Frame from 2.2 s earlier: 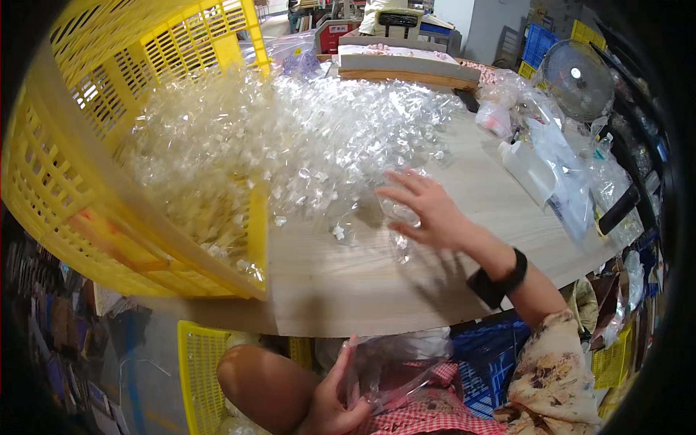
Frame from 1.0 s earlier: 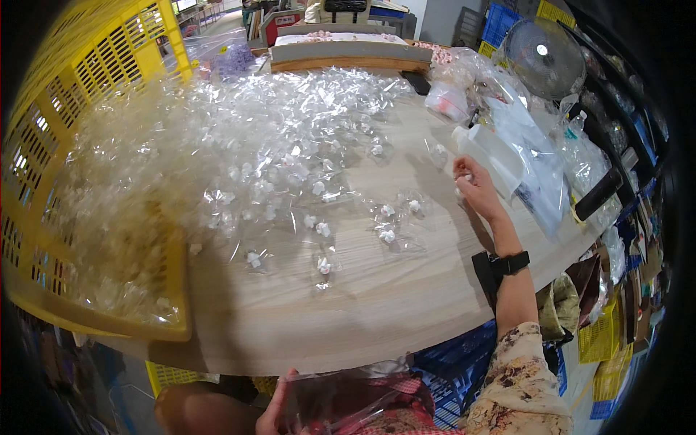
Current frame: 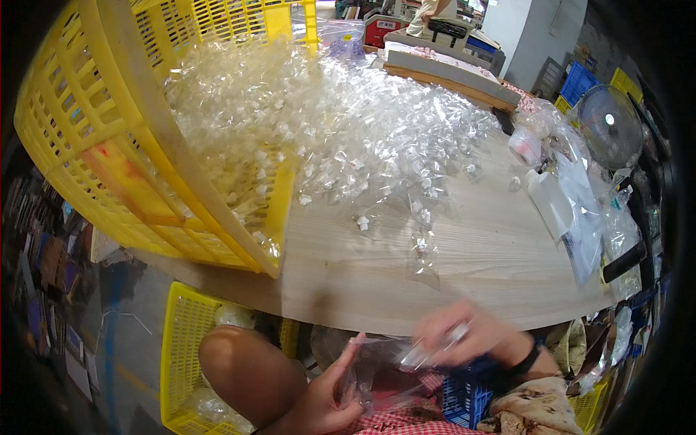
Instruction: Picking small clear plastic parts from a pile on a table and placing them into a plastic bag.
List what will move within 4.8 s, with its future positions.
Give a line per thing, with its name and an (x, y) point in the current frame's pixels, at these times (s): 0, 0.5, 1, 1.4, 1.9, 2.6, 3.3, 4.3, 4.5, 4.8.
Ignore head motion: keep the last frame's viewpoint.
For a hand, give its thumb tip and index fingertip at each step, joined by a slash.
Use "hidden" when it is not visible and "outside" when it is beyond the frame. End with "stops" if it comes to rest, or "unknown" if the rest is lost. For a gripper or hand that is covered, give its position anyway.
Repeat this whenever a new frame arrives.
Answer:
bunch of clear-wrapped white parts: hidden hidden (501, 216) (541, 236) (523, 225) (533, 234) hidden hidden hidden hidden
bunch of clear-wrapped white parts: hidden hidden hidden hidden hidden hidden hidden (525, 217) (521, 196) (497, 176)
left hand: (360, 398)/(355, 339) (350, 397)/(343, 336) (342, 394)/(337, 339) (342, 394)/(340, 338) (349, 395)/(348, 337) (346, 396)/(345, 340) (336, 392)/(323, 334) (341, 393)/(331, 336) (345, 390)/(334, 334) (349, 388)/(340, 332)
right hand: (432, 362)/(421, 354) (418, 194)/(406, 157) (491, 224)/(497, 200) (536, 238)/(538, 229) (524, 211)/(524, 200) (527, 227)/(529, 208) (405, 349)/(390, 330) (521, 221)/(521, 204) (524, 187)/(520, 181) (491, 168)/(501, 171)

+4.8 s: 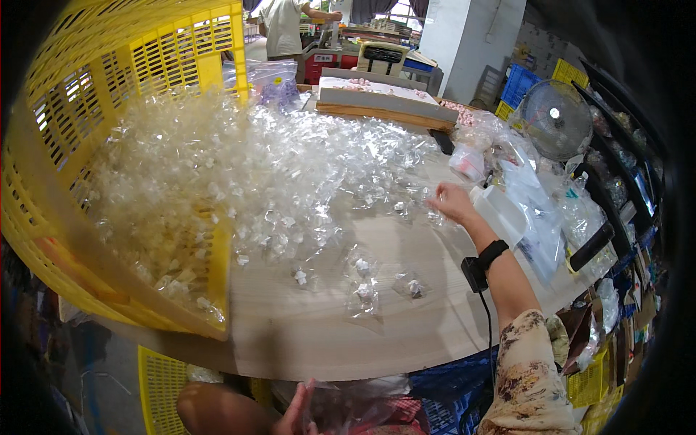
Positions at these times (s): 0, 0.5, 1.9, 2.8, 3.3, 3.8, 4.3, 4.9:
clear plastic bag: (348, 407) (357, 410) (347, 408) (349, 415) (347, 412) (342, 412) (345, 389) (352, 394)
bunch of clear-wrapped white parts: (437, 202) (438, 216) (426, 190) (405, 278) (379, 297) (370, 337) hidden hidden
left hand: (320, 431)/(297, 382) (322, 434)/(306, 386) outside/(290, 386) outside/(295, 390) outside/(300, 384) outside/(282, 388) stops
right hand: (430, 196)/(440, 196) (435, 224)/(439, 208) (422, 196)/(421, 179) (411, 276)/(392, 255) (374, 305)/(366, 288) (354, 354)/(329, 337) (393, 171)/(397, 148) (407, 229)/(411, 203)

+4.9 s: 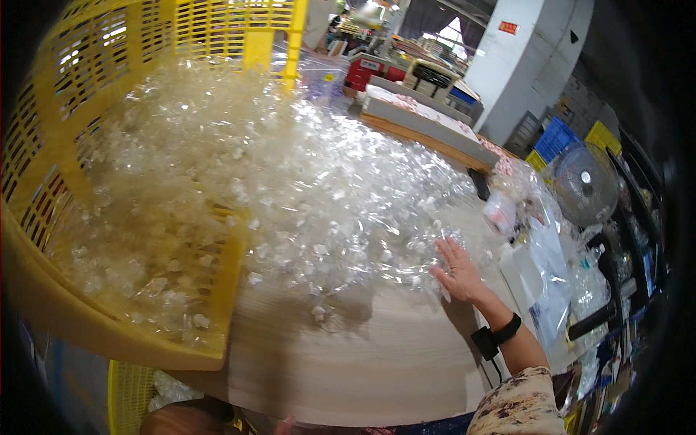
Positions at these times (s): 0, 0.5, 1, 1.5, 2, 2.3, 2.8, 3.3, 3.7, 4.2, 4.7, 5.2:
bunch of clear-wrapped white parts: hidden hidden (491, 270) (512, 274) (463, 290) (473, 298) (412, 403) hidden hidden hidden hidden hidden
bunch of clear-wrapped white parts: hidden hidden hidden hidden hidden hidden hidden hidden (415, 263) (464, 275) (497, 260) (441, 280)
left hand: outside/(273, 421) outside/(291, 417) outside/(294, 428) outside/(287, 434) outside outside/(284, 434) outside/(285, 433) outside outside outside/(268, 432) outside/(267, 431) outside/(261, 431)
right hand: (432, 271)/(441, 245) (463, 255)/(464, 226) (494, 277)/(492, 260) (514, 256)/(507, 259) (453, 302)/(458, 274) (466, 310)/(469, 289) (416, 418)/(409, 395) outside (408, 275)/(407, 243) (461, 286)/(463, 265) (496, 260)/(499, 248) (437, 279)/(436, 260)

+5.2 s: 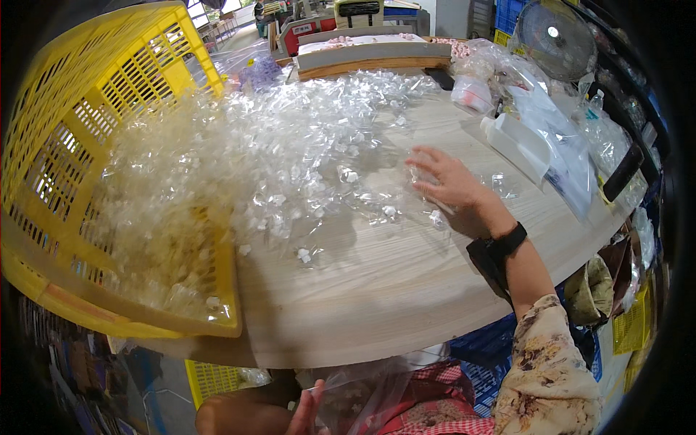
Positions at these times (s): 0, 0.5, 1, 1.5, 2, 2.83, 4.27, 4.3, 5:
clear plastic bag: (362, 399) (360, 405) (366, 407) (338, 418) (351, 410) (342, 408) (346, 415) (346, 416) (358, 407)
bunch of clear-wrapped white parts: (426, 181) (456, 155) (481, 158) (329, 412) hidden hidden hidden hidden hidden
bunch of clear-wrapped white parts: hidden hidden (417, 212) (417, 212) (412, 191) (389, 199) hidden hidden hidden
left hand: (334, 433)/(295, 388) outside/(306, 388) outside/(315, 391) outside/(280, 405) outside/(287, 401) outside/(290, 396) outside/(290, 403) outside/(291, 405) outside/(299, 393)
right hand: (420, 181)/(412, 164) (440, 151)/(450, 145) (466, 154)/(478, 150) (349, 430)/(321, 422) (405, 199)/(403, 182) (396, 217)/(380, 200) (337, 408)/(323, 403) (340, 408)/(326, 403) (496, 177)/(497, 163)

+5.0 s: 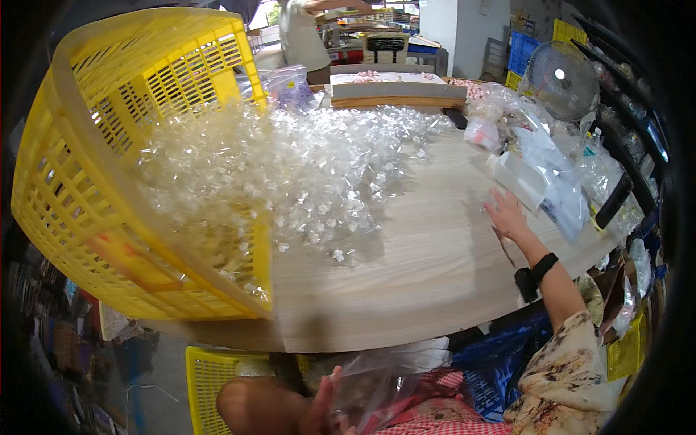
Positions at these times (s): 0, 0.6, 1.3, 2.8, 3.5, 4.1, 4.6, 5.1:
clear plastic bag: (375, 391) (370, 389) (357, 373) (379, 375) (390, 379) (390, 382) (386, 386) (380, 384)
bunch of clear-wrapped white parts: hidden hidden hidden hidden (492, 194) (491, 177) (452, 210) (419, 321)
crumpled empty clear wrapper: (497, 209) (490, 232) hidden hidden hidden hidden hidden hidden
left hand: (346, 426)/(322, 377) (347, 423)/(322, 373) (322, 413)/(288, 370) (354, 420)/(335, 373) (361, 414)/(346, 369) (364, 417)/(347, 369) (360, 421)/(341, 374) (355, 426)/(328, 378)
right hand: (493, 207)/(494, 195) (483, 231)/(484, 231) (633, 272)/(641, 269) (415, 211)/(395, 185) (500, 201)/(483, 186) (489, 185)/(480, 171) (454, 218)/(444, 199) (415, 334)/(399, 319)

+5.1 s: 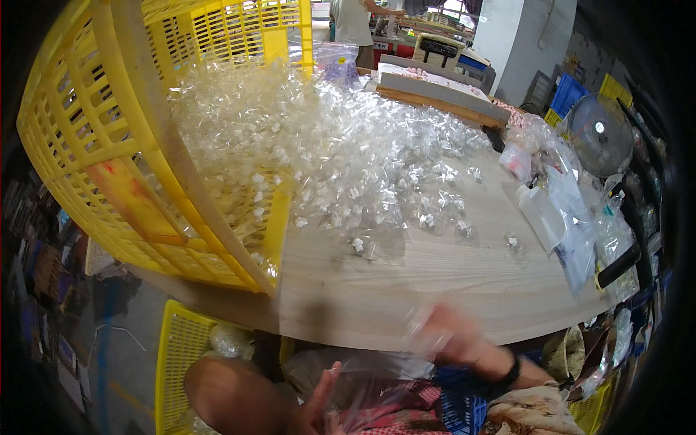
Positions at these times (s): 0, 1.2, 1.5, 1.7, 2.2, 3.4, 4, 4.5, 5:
clear plastic bag: (372, 387) (369, 391) (348, 404) (359, 393) (352, 377) (363, 400) (361, 393) (354, 395) (347, 399)
bunch of clear-wrapped white parts: (446, 222) (470, 241) hidden hidden hidden hidden hidden hidden hidden
bunch of clear-wrapped white parts: hidden hidden hidden hidden (421, 177) (504, 261) (472, 228) (463, 279) hidden
left hand: (335, 424)/(322, 370) (332, 431)/(318, 378) (332, 432)/(311, 377) (329, 432)/(305, 376) (338, 425)/(319, 369) (329, 432)/(311, 378) (325, 428)/(309, 375) (328, 432)/(310, 377) (333, 434)/(319, 377)
right hand: (419, 343)/(407, 325) (455, 237)/(458, 242) (345, 409)/(329, 392) (388, 348)/(364, 325) (415, 186)/(427, 171) (502, 262)/(495, 247) (477, 226)/(467, 218) (456, 290)/(459, 272) (304, 385)/(296, 375)

